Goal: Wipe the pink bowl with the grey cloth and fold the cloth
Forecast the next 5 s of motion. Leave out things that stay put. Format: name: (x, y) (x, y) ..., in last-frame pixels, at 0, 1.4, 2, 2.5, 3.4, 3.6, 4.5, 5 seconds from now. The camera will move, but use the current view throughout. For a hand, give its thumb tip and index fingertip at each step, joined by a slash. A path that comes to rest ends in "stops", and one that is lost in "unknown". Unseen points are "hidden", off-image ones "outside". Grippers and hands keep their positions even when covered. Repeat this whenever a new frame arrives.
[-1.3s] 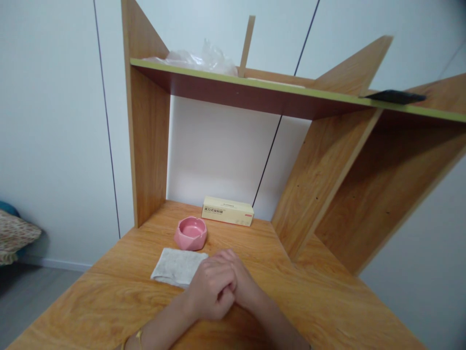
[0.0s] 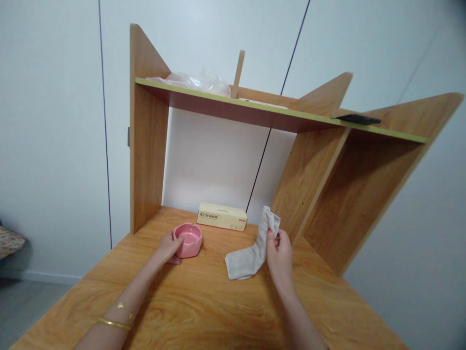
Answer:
pink faceted bowl: (188, 240) (216, 252) (224, 259) (224, 262) (222, 248) (225, 254) (224, 246) (227, 257)
light grey cloth: (254, 255) (260, 276) (268, 272) (263, 257) (232, 267) (245, 252) (232, 269) (246, 256)
left hand: (187, 235)/(180, 234) (216, 261)/(214, 237) (224, 274)/(223, 242) (222, 277)/(226, 244) (224, 269)/(215, 234) (220, 275)/(218, 238) (224, 269)/(215, 237) (223, 277)/(221, 241)
right hand: (269, 233)/(267, 233) (222, 260)/(242, 244) (234, 254)/(243, 239) (235, 256)/(243, 233) (233, 250)/(242, 238) (238, 254)/(249, 233) (231, 251)/(238, 240) (238, 254)/(249, 232)

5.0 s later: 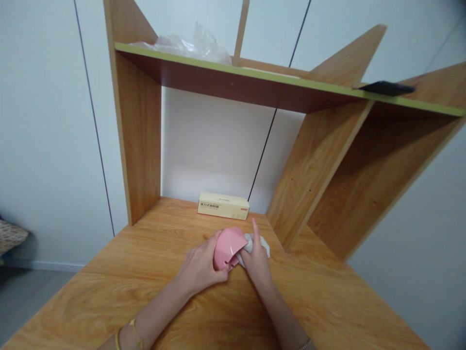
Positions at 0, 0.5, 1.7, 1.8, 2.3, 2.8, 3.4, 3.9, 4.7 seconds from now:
pink faceted bowl: (229, 247) (229, 234) (226, 236) (227, 240) (230, 242) (229, 238) (231, 238) (225, 239) (230, 230)
light grey cloth: (250, 246) (236, 257) (235, 259) (238, 259) (240, 260) (234, 265) (239, 258) (236, 262) (235, 263)
left hand: (226, 267)/(223, 231) (229, 259)/(216, 229) (226, 257)/(216, 226) (224, 259)/(218, 228) (227, 260)/(219, 224) (224, 261)/(218, 228) (227, 256)/(217, 220) (224, 260)/(218, 226) (227, 256)/(215, 224)
right hand: (241, 243)/(252, 221) (237, 239)/(252, 224) (235, 239)/(255, 223) (237, 240)/(257, 223) (242, 243)/(255, 223) (234, 243)/(246, 225) (244, 242)/(252, 224) (235, 243)/(248, 223) (235, 238)/(240, 225)

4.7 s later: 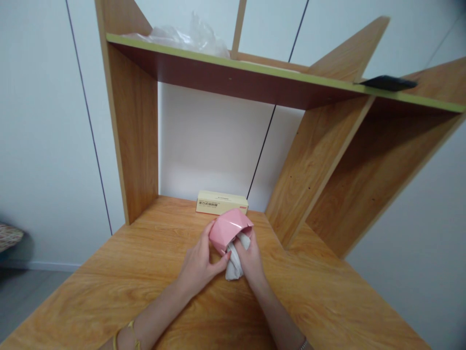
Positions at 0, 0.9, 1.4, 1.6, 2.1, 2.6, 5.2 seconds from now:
pink faceted bowl: (229, 228) (228, 232) (223, 239) (221, 245) (228, 231) (224, 235) (224, 237)

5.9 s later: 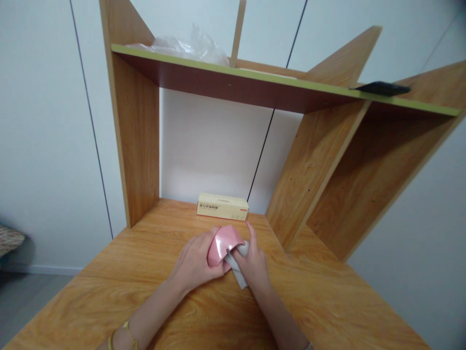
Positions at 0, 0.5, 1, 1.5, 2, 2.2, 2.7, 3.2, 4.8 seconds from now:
pink faceted bowl: (223, 245) (228, 231) (224, 245) (226, 235) (223, 237) (223, 245) (225, 239) (227, 245) (237, 241)
light grey cloth: (237, 267) (236, 267) (238, 272) (237, 265) (237, 275) (238, 273) (237, 270) (239, 271) (215, 278)
left hand: (226, 265)/(222, 231) (228, 254)/(210, 219) (221, 261)/(220, 229) (223, 250)/(210, 219) (223, 257)/(215, 229) (221, 263)/(219, 230) (224, 255)/(213, 220) (223, 265)/(221, 230) (221, 243)/(219, 227)
right hand: (234, 247)/(246, 225) (241, 241)/(247, 226) (235, 245)/(248, 225) (240, 243)/(247, 226) (232, 244)/(241, 229) (235, 246)/(245, 226) (238, 242)/(247, 225) (236, 244)/(249, 226) (248, 233)/(243, 233)

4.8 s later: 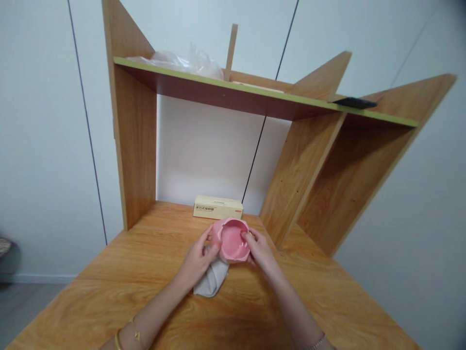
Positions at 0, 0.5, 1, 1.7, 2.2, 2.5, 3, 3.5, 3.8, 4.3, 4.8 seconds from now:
pink faceted bowl: (232, 240) (251, 243) stops
light grey cloth: (212, 278) (212, 278) (213, 269) (201, 258) (198, 270) (204, 275) (238, 276) (244, 278) (245, 286) (254, 285) (211, 279)
left hand: (218, 243)/(215, 227) (209, 243)/(211, 246) (212, 248)/(206, 242) (178, 231)/(177, 229) (181, 235)/(180, 238) (181, 238)/(181, 238) (197, 264)/(208, 252) (199, 263)/(203, 261) (198, 269)/(202, 265) (229, 289)/(242, 292) (197, 240)/(204, 241)
right hand: (242, 233)/(238, 233) (255, 241)/(256, 242) (259, 231)/(258, 231) (221, 256)/(221, 263) (218, 250)/(220, 263) (224, 266)/(233, 262) (277, 274)/(278, 265) unknown

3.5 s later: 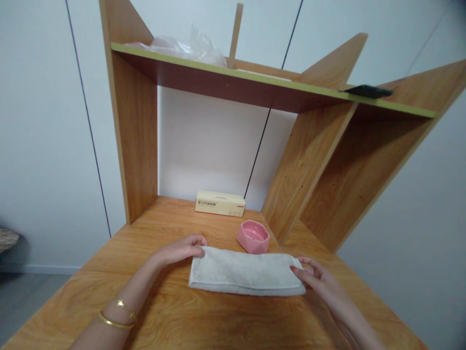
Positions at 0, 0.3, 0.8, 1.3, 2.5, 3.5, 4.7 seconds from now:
light grey cloth: (246, 271) (247, 279) (256, 278) (213, 272) (264, 269) stops
left hand: (201, 256)/(205, 255) (200, 262)/(204, 258) (231, 281)/(244, 285) (199, 233)/(206, 235) (206, 253)/(209, 260) (222, 257)/(229, 253) (219, 257)/(227, 254)

